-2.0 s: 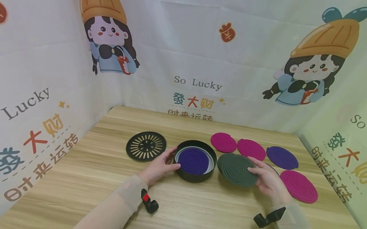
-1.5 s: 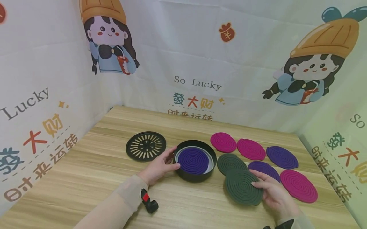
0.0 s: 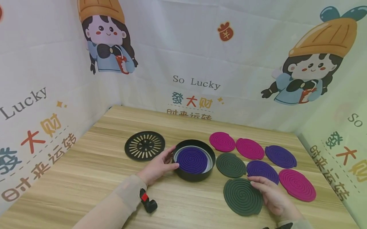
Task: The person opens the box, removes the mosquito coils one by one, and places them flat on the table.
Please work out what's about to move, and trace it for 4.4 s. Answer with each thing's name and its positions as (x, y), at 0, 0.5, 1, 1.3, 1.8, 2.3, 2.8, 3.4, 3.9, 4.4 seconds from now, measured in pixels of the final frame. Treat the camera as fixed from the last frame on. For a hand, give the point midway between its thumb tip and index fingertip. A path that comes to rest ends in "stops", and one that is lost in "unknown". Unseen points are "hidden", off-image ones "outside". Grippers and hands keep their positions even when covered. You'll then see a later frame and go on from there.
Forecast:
right hand: (239, 175) (241, 175) (244, 175) (246, 175) (235, 157) (203, 142) (196, 141) (193, 142) stops

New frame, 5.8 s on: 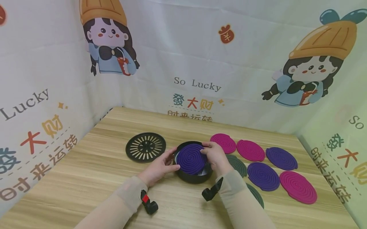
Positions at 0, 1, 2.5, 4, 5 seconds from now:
purple mosquito coil: (192, 159) (192, 158) (192, 158) (204, 152) (231, 159)
right hand: (196, 145) (195, 143) (193, 145) (206, 142) (231, 150)

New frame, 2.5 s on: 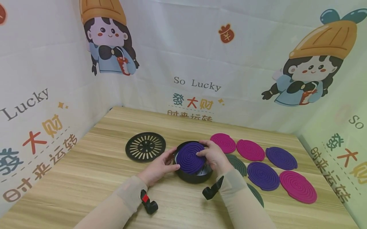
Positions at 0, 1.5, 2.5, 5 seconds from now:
purple mosquito coil: (192, 158) (204, 152) (231, 159) hidden
right hand: (192, 145) (206, 142) (231, 150) unknown

